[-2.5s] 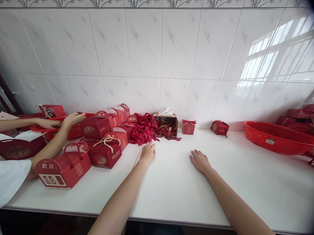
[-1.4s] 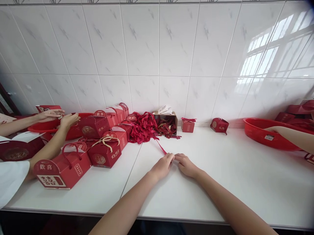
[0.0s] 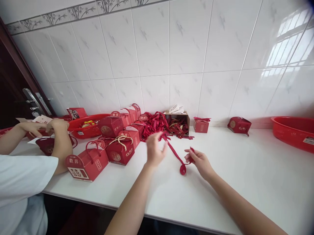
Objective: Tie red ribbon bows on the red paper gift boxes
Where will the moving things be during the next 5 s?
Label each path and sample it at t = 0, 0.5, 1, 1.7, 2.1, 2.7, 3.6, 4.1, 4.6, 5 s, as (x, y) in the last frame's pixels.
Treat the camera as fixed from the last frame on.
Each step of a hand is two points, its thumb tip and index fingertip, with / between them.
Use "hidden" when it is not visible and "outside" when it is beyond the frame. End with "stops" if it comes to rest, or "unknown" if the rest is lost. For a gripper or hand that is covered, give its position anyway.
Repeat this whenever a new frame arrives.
red gift box with gold cord handles: (120, 150) (124, 150) (134, 154) (181, 169) (183, 172) stops
red satin ribbon: (178, 157) (193, 159) (193, 158) (196, 158) (181, 147) (180, 148) (184, 149) (188, 136) (211, 159) (191, 183)
left hand: (164, 142)/(161, 133) (134, 147)/(131, 143) (157, 140)/(156, 136) (186, 161)/(188, 151) (184, 162)/(187, 160) (186, 160)/(189, 162) (186, 157)/(187, 159) (178, 146)/(181, 148) (172, 139)/(173, 153) (168, 137)/(171, 152)
right hand: (189, 149)/(185, 151) (224, 140)/(219, 142) (220, 140)/(215, 142) (198, 146)/(201, 154) (191, 156)/(199, 163) (188, 157)/(196, 165) (190, 151)/(191, 157) (190, 132)/(191, 139) (218, 127)/(218, 135) (180, 154)/(180, 160)

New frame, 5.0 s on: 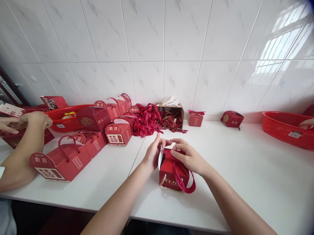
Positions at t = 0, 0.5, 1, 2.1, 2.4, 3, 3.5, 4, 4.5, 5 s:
red gift box with gold cord handles: (173, 171) (173, 171) (173, 171) (176, 178) stops
red satin ribbon: (184, 183) (183, 183) (182, 183) (178, 165) (180, 169) (179, 167) (178, 167) (179, 165) (180, 166) (188, 157)
left hand: (159, 132)/(163, 148) (160, 133)/(165, 145) (168, 150)/(161, 157) (169, 154)/(165, 164) (168, 168)/(164, 176) (158, 162)/(149, 167) (149, 163)/(147, 165) (153, 167)/(155, 172) (135, 150)/(138, 146) (177, 115)/(179, 110)
right hand: (172, 151)/(172, 158) (169, 151)/(170, 158) (169, 151)/(169, 157) (187, 164)/(195, 171) (191, 172)/(202, 173) (201, 170)/(206, 177) (209, 166)/(208, 169) (205, 164)/(196, 167) (223, 156)/(219, 155) (210, 129)/(199, 124)

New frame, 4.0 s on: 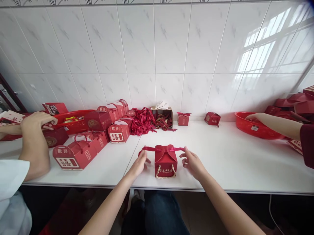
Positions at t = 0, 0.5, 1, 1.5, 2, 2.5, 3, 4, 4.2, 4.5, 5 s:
red satin ribbon: (166, 149) (166, 147) (167, 136) (168, 131) (169, 122) (166, 129) (166, 143) (168, 155) (172, 155) (175, 147) (172, 149)
left hand: (148, 152)/(150, 157) (135, 139)/(138, 137) (160, 113)/(162, 111) (165, 113)/(168, 110) (171, 120)/(162, 103) (162, 122)/(164, 114) (140, 137)/(141, 129) (163, 155)/(153, 157) (163, 155)/(158, 152) (172, 152)/(171, 151) (168, 146)/(167, 150)
right hand: (184, 147)/(179, 151) (193, 139)/(192, 139) (178, 120)/(174, 118) (178, 112)/(174, 112) (171, 119)/(171, 124) (172, 126)/(164, 125) (197, 139)/(194, 141) (175, 150)/(185, 159) (178, 149)/(185, 157) (179, 143)/(179, 145) (174, 150)/(172, 150)

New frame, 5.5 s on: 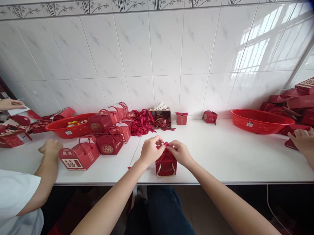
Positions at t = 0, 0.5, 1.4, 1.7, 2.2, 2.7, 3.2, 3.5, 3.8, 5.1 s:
red satin ribbon: (166, 146) (165, 148) (166, 146) (164, 148) (164, 149) (165, 151) (166, 149) (166, 153) (167, 154) (164, 159)
left hand: (163, 146)/(163, 145) (161, 151)/(156, 157) (160, 138)/(163, 140) (161, 147)/(161, 148) (164, 151)/(162, 148) (163, 149)/(161, 147) (164, 151)/(165, 151) (162, 151)/(164, 151) (163, 152)/(165, 151) (159, 159)/(159, 159)
right hand: (167, 146)/(165, 148) (167, 147)/(166, 150) (165, 147)/(163, 152) (165, 147)/(166, 148) (166, 149)/(164, 150) (165, 151)/(164, 153) (166, 149)/(164, 153) (174, 153)/(171, 151) (172, 155)/(171, 148) (168, 160)/(161, 162)

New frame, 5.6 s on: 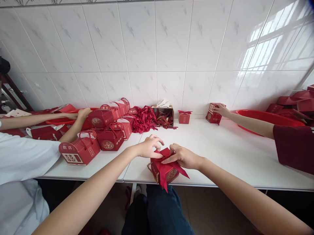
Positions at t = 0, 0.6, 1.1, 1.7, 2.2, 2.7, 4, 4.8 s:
red gift box with gold cord handles: (165, 169) (165, 168) (167, 168) (168, 168) (168, 168) (166, 169) (195, 122) (195, 122)
red satin ribbon: (166, 159) (166, 159) (166, 159) (167, 157) (169, 156) (168, 156) (197, 117) (197, 117)
red gift box with red cord handles: (111, 139) (111, 139) (111, 139) (111, 139) (111, 139) (111, 139) (115, 135) (170, 160)
left hand: (162, 157)/(157, 158) (169, 154)/(167, 154) (169, 157)/(162, 158) (171, 156)/(163, 157) (171, 157)/(163, 156) (170, 157)/(164, 157) (124, 137)/(112, 132) (154, 148)/(157, 137)
right hand: (169, 161)/(162, 164) (172, 158)/(165, 163) (173, 151)/(177, 149) (171, 148)/(171, 149) (175, 148)/(175, 148) (175, 149)/(175, 150) (183, 158)/(186, 151) (184, 158)/(186, 152)

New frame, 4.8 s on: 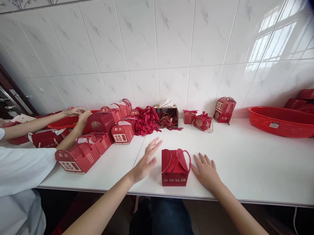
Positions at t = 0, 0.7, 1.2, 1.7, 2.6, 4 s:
red satin ribbon: hidden (145, 134) (179, 219) (223, 221) (218, 205) (195, 194)
left hand: (157, 155)/(161, 141) (143, 132)/(143, 133) outside/(178, 225) outside (177, 160)/(180, 154) (166, 155)/(165, 154)
right hand: (192, 164)/(194, 156) (201, 157)/(199, 154) (191, 180)/(178, 185) (237, 154)/(231, 150) (189, 159)/(201, 168) (191, 135)/(190, 144)

